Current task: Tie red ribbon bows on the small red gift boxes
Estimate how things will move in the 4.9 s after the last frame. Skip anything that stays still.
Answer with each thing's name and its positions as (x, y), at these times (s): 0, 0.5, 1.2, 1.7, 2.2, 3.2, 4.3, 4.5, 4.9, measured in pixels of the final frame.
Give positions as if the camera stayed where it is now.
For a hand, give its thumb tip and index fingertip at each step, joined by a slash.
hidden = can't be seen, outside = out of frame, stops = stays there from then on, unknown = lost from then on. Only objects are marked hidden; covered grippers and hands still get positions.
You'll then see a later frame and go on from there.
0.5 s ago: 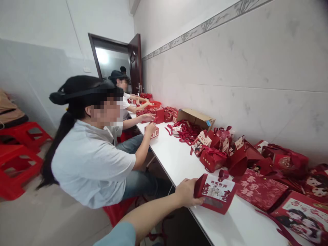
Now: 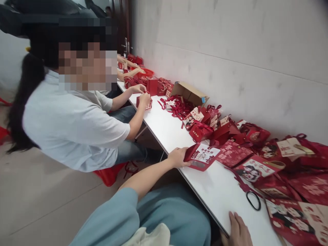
red gift box with white card: (202, 156) (199, 157) (199, 158) (198, 159) (197, 162) (205, 161) (203, 158) stops
left hand: (192, 163)/(189, 149) (189, 159)/(190, 148) (190, 158)/(191, 150) (188, 157)/(192, 152) (171, 134)/(171, 126) (208, 151)/(205, 152) (207, 153)/(215, 151) stops
right hand: (224, 225)/(232, 210) (227, 226)/(228, 209) (228, 222)/(228, 209) (231, 227)/(229, 210) (229, 229)/(229, 212) (215, 149)/(214, 148) (215, 156)/(213, 155) stops

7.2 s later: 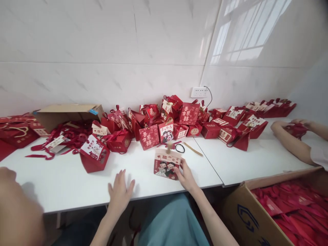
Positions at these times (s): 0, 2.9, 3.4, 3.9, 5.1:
red gift box with white card: (95, 154) (95, 154) (95, 154) (138, 164) (223, 145)
red couple-print box with gold ribbon: (168, 165) (226, 140) (225, 153) stops
left hand: (130, 180)/(125, 172) (167, 184)/(170, 173) (171, 184)/(170, 175) (166, 182)/(170, 177) (170, 183)/(171, 175)
right hand: (177, 166)/(178, 159) (237, 143)/(254, 146) unknown

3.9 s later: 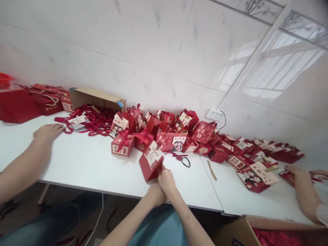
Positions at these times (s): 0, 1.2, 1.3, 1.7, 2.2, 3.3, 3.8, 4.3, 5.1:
red gift box with white card: (152, 163) (261, 176) (278, 178) stops
red floral-print gift box: (165, 141) (165, 141) (165, 141) (164, 142) (170, 134) (246, 164) (241, 166) (253, 169) (253, 169)
small red box with ribbon bow: (143, 141) (143, 141) (143, 141) (143, 141) (143, 141) (143, 141) (143, 141) (143, 141) (155, 160)
left hand: (169, 189)/(174, 185) (173, 190)/(175, 183) (173, 190)/(175, 183) (172, 189)/(175, 183) (172, 189)/(174, 183) (171, 187)/(174, 181) (173, 190)/(175, 183) (174, 191)/(175, 184) (171, 194)/(177, 193)

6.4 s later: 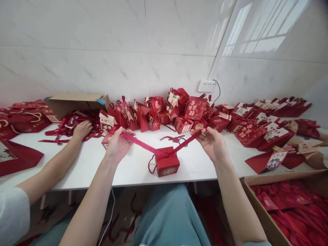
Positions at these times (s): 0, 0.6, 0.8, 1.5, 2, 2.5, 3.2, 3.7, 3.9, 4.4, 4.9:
small red box with ribbon bow: (167, 162) (166, 164) (166, 163) (165, 164) (165, 165) (165, 165) (166, 164) (164, 166) stops
left hand: (124, 126)/(124, 131) (139, 117)/(143, 125) (129, 126)/(131, 131) (157, 157)/(153, 160) (158, 159)/(151, 166) (155, 158)/(151, 166) (155, 159)/(151, 168) (156, 157)/(149, 164) (156, 157)/(151, 165) (155, 159)/(154, 162) (156, 159)/(156, 162)
right hand: (207, 127)/(204, 133) (192, 121)/(191, 112) (212, 125)/(203, 130) (176, 159)/(178, 166) (176, 159)/(179, 165) (175, 158)/(177, 167) (177, 159)/(179, 168) (173, 158)/(175, 163) (170, 158)/(167, 160) (166, 156)/(161, 155) (165, 156)/(163, 154)

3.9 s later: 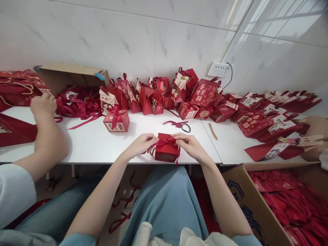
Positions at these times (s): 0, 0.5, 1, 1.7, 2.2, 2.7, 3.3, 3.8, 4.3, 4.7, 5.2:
left hand: (161, 139)/(154, 146) (159, 140)/(158, 144) (160, 140)/(160, 144) (164, 140)/(163, 145) (167, 134)/(167, 135) (164, 139)/(165, 142) (165, 142)/(168, 144) (167, 141)/(170, 145) (168, 139)/(170, 146) (167, 137)/(169, 144) (166, 137)/(169, 143)
right hand: (175, 141)/(171, 142) (170, 138)/(165, 138) (169, 138)/(166, 136) (168, 139)/(165, 140) (167, 141)/(172, 135) (169, 139)/(175, 137) (171, 139)/(174, 137) (171, 139)/(171, 140) (174, 140)/(171, 143) (173, 146)/(173, 146) (174, 144)/(171, 146)

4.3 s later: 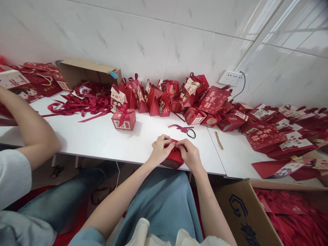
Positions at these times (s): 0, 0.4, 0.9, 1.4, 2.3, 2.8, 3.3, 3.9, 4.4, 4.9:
left hand: (173, 142)/(174, 150) (172, 140)/(174, 148) (171, 141)/(174, 146) (169, 138)/(171, 146) (166, 148)/(164, 153) (165, 147)/(162, 152) (164, 146)/(162, 151) (162, 145)/(160, 151) (162, 147)/(163, 145) (164, 148)/(170, 144)
right hand: (179, 144)/(176, 147) (178, 150)/(177, 150) (179, 148)/(175, 150) (182, 149)/(179, 150) (177, 144)/(180, 155) (177, 148)/(178, 154) (179, 149)/(180, 156) (180, 149)/(182, 155) (183, 143)/(183, 153) (180, 139)/(182, 140)

